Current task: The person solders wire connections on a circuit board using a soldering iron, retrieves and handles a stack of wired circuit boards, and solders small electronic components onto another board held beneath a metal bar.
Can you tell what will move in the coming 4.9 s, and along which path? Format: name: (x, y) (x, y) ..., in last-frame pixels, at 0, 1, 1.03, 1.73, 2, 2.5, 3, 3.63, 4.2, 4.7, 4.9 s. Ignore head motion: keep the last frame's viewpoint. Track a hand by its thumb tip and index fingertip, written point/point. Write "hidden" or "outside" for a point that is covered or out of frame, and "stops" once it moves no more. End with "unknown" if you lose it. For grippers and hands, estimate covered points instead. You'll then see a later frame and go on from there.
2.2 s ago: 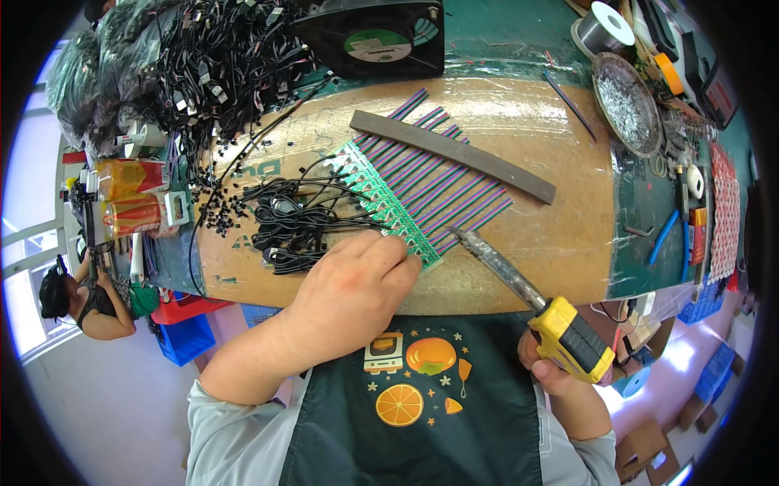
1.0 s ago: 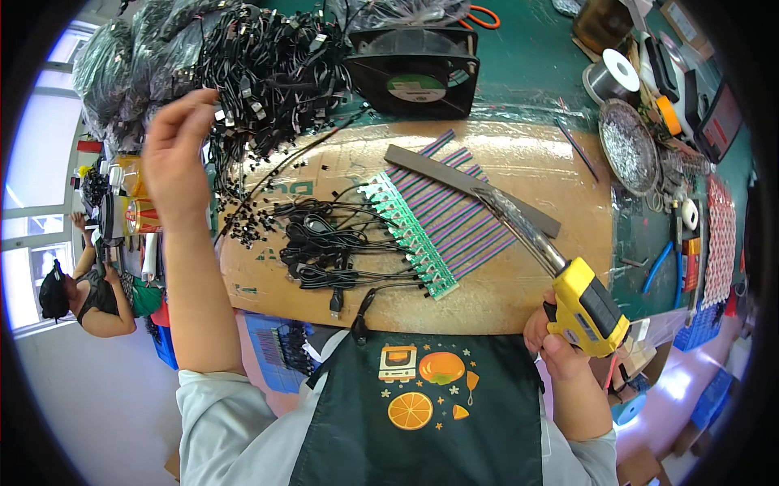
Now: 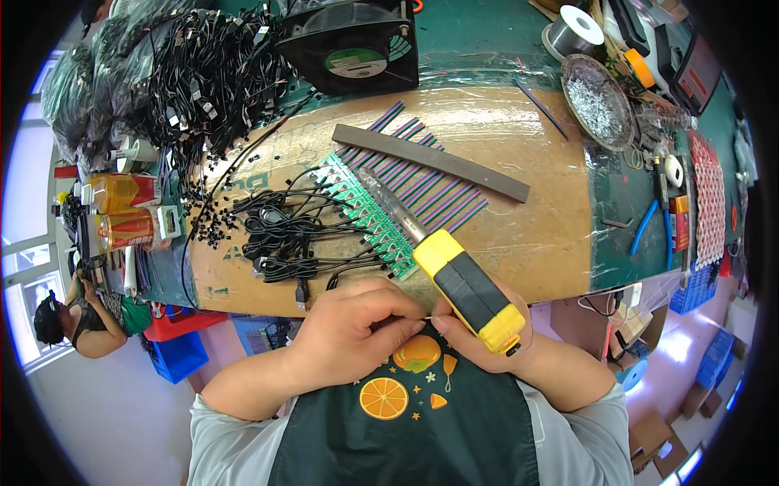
yellow soldering gun: (463, 286) (525, 316) (526, 316) (528, 322) (528, 340) (525, 338) (533, 338) (535, 338) (531, 338) (555, 335) (609, 292)
left hand: (414, 327)/(416, 316) (386, 283)/(395, 269) (386, 283)/(396, 269) (389, 278)/(399, 268) stops
right hand: (436, 336)/(436, 285) (486, 351)/(489, 336) (486, 351)/(490, 337) (489, 352)/(496, 343) (495, 368)/(506, 354) (495, 368)/(501, 339) (502, 368)/(508, 359) (506, 366)/(518, 365) (503, 367)/(506, 353) (523, 369)/(525, 357) (595, 331)/(566, 284)

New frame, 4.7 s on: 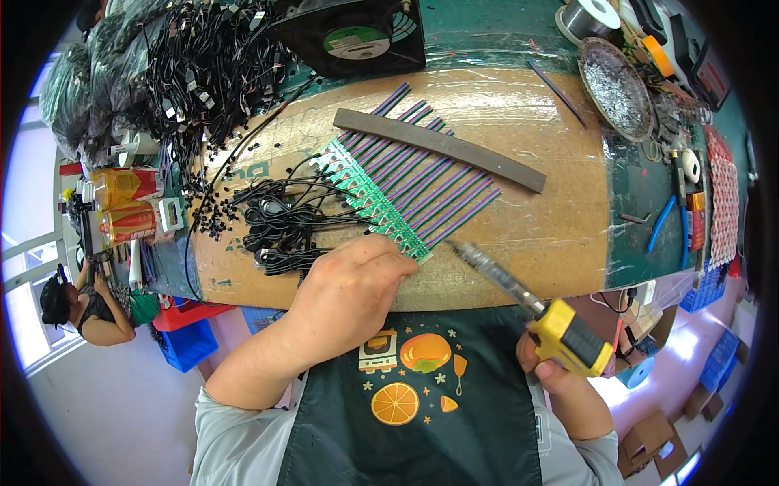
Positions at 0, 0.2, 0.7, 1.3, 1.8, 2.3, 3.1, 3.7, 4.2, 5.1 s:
yellow soldering gun: (566, 335) (625, 294) (652, 134) (647, 144) stops
flat metal bar: (444, 143) (444, 143) (444, 143) (444, 143) (430, 132) (507, 143) (520, 123) (534, 120) (531, 129) (552, 126)
green circuit board with ribbon wires and black cables: (375, 199) (375, 199) (375, 199) (386, 198) (398, 190) (319, 211) (187, 357) (270, 336) stops
black USB cable: hidden hidden hidden (333, 302) (333, 302) (305, 333) hidden hidden hidden hidden
left hand: (397, 276)/(409, 266) (397, 274)/(407, 266) (398, 278)/(403, 267) (337, 163)/(322, 137) (339, 164)/(328, 135) (214, 198)/(213, 190) (167, 364)/(166, 355) (268, 361)/(271, 360) (283, 293)/(288, 291) (285, 289)/(290, 281)
right hand: (531, 368)/(534, 355) (608, 334)/(579, 281) (659, 149)/(639, 166) (645, 228)/(667, 205) (465, 166)/(470, 135) (530, 187)/(548, 168) (548, 166)/(561, 147) (560, 165)/(575, 147) (558, 176)/(571, 161) (576, 175)/(590, 157)

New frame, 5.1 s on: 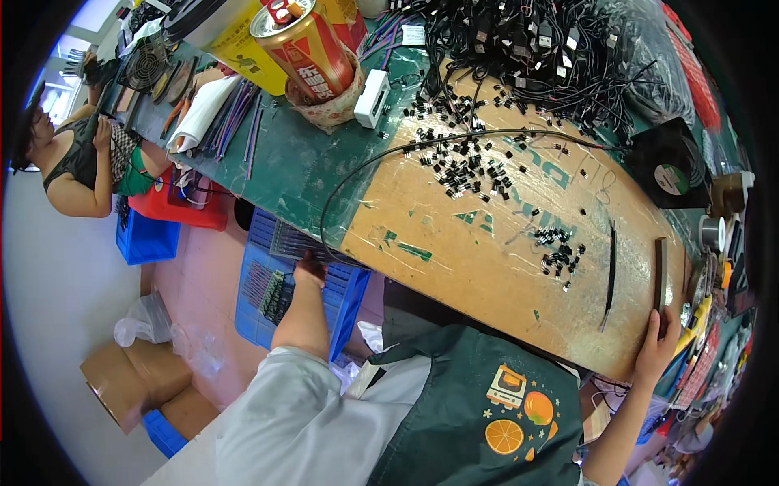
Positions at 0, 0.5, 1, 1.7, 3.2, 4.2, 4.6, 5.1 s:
flat metal bar: (661, 279) (666, 286) (661, 278) (662, 280) (662, 291) (663, 304) stops
stack of wired circuit boards: (304, 243) (315, 238) (305, 244) (312, 247) (211, 340) (644, 3) (648, 34) (650, 43)
left hand: (306, 250)/(313, 244) (315, 243)/(321, 235) (306, 245)/(317, 237) (308, 244)/(318, 236) (159, 295)/(149, 255) unknown

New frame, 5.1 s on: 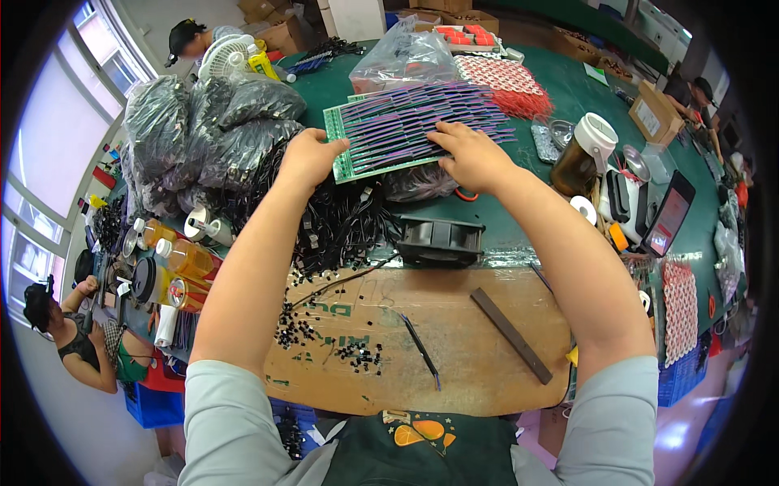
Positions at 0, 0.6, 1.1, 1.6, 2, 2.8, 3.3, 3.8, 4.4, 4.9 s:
stack of wired circuit boards: (408, 128) (400, 114) (427, 168) (436, 238) (433, 229) (539, 142) (501, 151) (462, 166) (545, 127) (488, 142)
left hand: (346, 138)/(332, 136) (327, 116)/(334, 112) (313, 192)/(331, 181) (321, 239)/(374, 220) (310, 227)/(368, 205) (320, 105)/(346, 107) (379, 108)/(416, 135) (354, 147)/(412, 137) (327, 78)/(360, 89) (383, 103)/(425, 126)
right hand: (446, 161)/(435, 134) (473, 129)/(469, 135) (511, 180)/(480, 162) (520, 240)/(495, 225) (519, 232)/(496, 216) (583, 161)/(567, 150) (564, 166)/(546, 155) (541, 164)/(502, 156) (589, 150)/(563, 136) (542, 156)/(515, 143)

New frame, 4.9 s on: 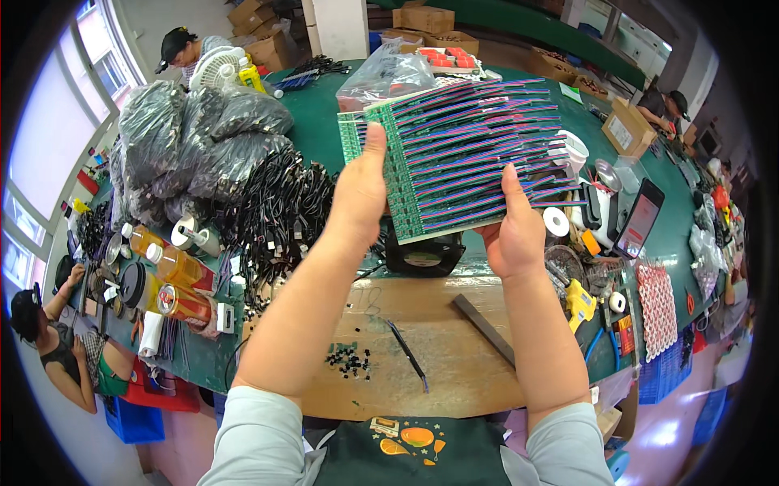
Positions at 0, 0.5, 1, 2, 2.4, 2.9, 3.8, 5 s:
stack of wired circuit boards: (463, 158) (436, 159) (511, 142) (447, 172) (446, 177) (442, 178) (521, 145) (449, 175)
left hand: (368, 123)/(405, 144) (343, 134)/(399, 115) (315, 98)/(344, 103) (360, 148)/(401, 157) (358, 155)/(398, 163) (354, 159)/(396, 165) (317, 96)/(344, 100) (378, 159)/(412, 160)
right hand: (511, 169)/(487, 158) (499, 168)/(461, 159) (527, 159)/(499, 153) (485, 233)/(459, 187) (462, 244)/(446, 212) (448, 246)/(434, 219) (518, 165)/(499, 160) (450, 209)/(449, 185)

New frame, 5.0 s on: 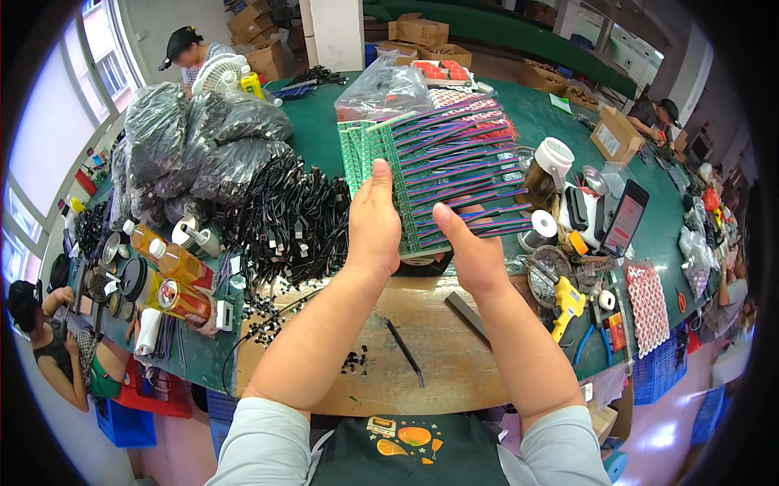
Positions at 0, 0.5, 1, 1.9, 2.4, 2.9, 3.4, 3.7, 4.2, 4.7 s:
flat metal bar: (470, 318) (470, 318) (470, 318) (470, 318) (470, 318) (470, 318) (470, 318) (470, 318) (494, 327) (430, 321)
stack of wired circuit boards: (444, 176) (437, 174) (443, 175) (443, 178) (384, 148) (386, 151) (402, 151) stops
green circuit board with ribbon wires: hidden hidden hidden hidden (442, 162) (434, 146) (397, 269) (371, 346) (400, 346) (400, 346)
left hand: (380, 160)/(411, 164) (368, 160)/(404, 165) (373, 160)/(409, 167) (375, 160)/(409, 160) (343, 133)/(374, 129) (342, 125)/(329, 132) (382, 232)/(388, 238) (361, 319)/(365, 327) (387, 327)/(364, 322) (423, 390)/(426, 353)
right hand: (446, 206)/(445, 185) (437, 238)/(426, 220) (437, 225)/(432, 219) (433, 210)/(430, 210) (450, 180)/(443, 184) (447, 162)/(448, 174) (429, 288)/(424, 294) (485, 348)/(501, 321) (500, 347)/(511, 337) (437, 343)/(446, 330)

